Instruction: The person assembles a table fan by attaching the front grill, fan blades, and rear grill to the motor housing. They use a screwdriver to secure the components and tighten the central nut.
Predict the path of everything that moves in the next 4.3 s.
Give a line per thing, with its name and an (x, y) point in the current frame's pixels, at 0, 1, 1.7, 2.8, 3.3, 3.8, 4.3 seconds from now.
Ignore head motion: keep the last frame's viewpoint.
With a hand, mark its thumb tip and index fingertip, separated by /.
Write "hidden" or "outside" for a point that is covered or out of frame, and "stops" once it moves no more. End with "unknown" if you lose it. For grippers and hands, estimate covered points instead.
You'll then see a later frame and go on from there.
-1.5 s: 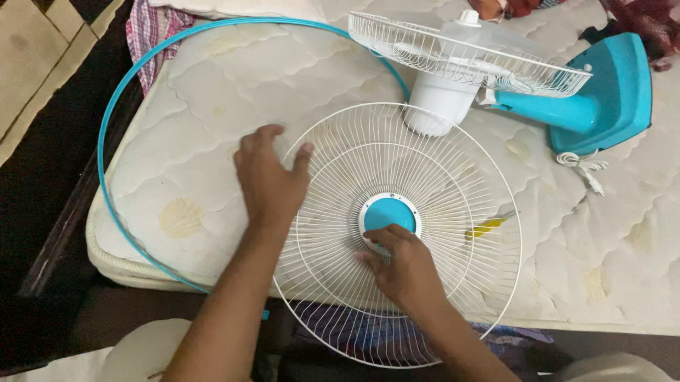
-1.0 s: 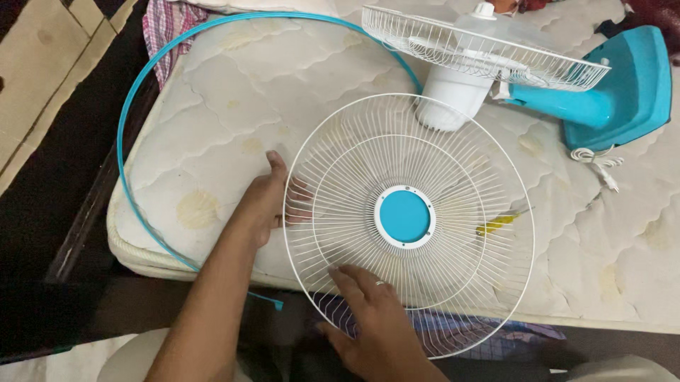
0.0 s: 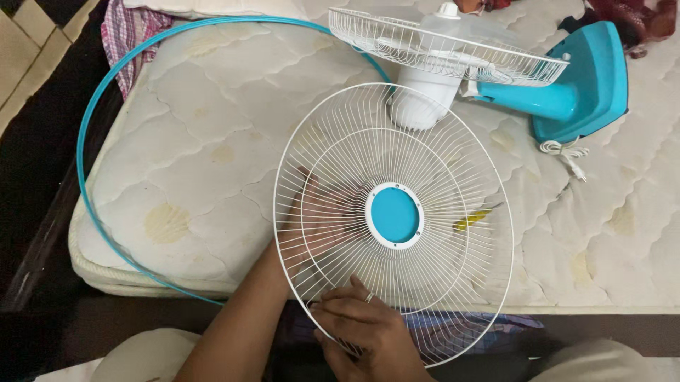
yellow-handled screwdriver: (475, 216) (475, 216) (475, 216) (475, 216) (475, 216) (502, 225) hidden
left hand: (313, 167)/(360, 177) (257, 148)/(313, 167) (307, 186)/(341, 202) (387, 245)/(379, 188) (385, 243)/(382, 196) (396, 252)/(387, 236) (393, 244)/(388, 236)
right hand: (321, 336)/(310, 318) (315, 334)/(306, 314) (314, 331)/(301, 310) (387, 274)/(382, 260) (499, 212)/(504, 212) (513, 192)/(510, 198) (465, 210)/(457, 196)

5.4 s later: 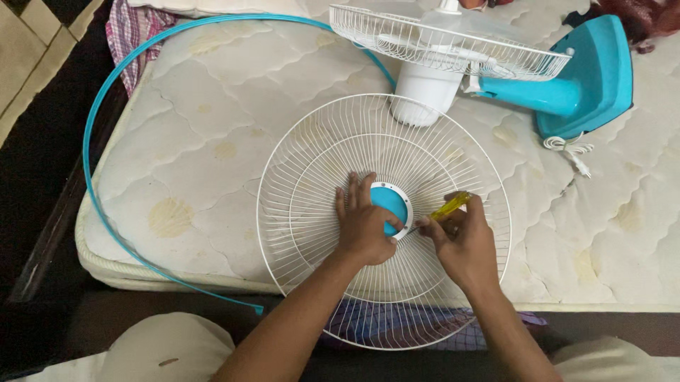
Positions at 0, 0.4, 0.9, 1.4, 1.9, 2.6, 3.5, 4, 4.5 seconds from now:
yellow-handled screwdriver: (445, 209) (435, 209) (419, 213) (404, 221) (408, 219) (414, 217) (429, 214) (509, 232) (520, 246)
right hand: (426, 220)/(448, 196) (423, 220)/(454, 182) (417, 222)/(438, 187) (409, 225)/(409, 198) (413, 229)/(414, 200) (419, 223)/(416, 199) (423, 214)/(439, 190) (495, 219)/(532, 195) (517, 241)/(499, 241)

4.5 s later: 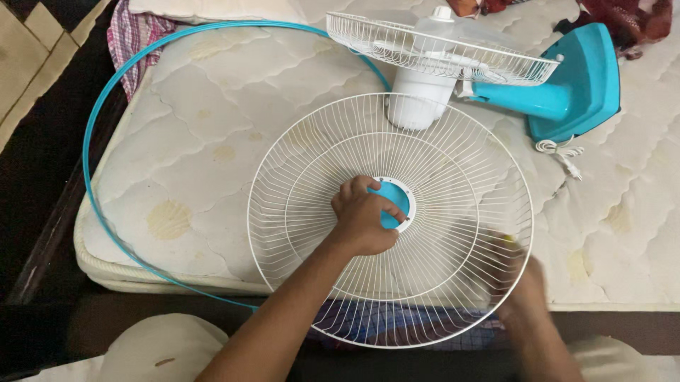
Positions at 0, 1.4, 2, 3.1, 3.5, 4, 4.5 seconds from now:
yellow-handled screwdriver: (507, 240) (445, 214) (446, 222) (446, 225) (433, 231) (425, 239) (476, 245)
left hand: (391, 239)/(400, 226) (410, 211)/(401, 207) (415, 213)/(403, 214) (418, 216)/(405, 218) (410, 218)/(401, 220) stops
right hand: (507, 238)/(490, 238) (430, 219)/(428, 222) (435, 225)/(432, 227) (436, 227)/(432, 230) (427, 234)/(420, 237) (416, 241)/(407, 245) (471, 241)/(460, 243)

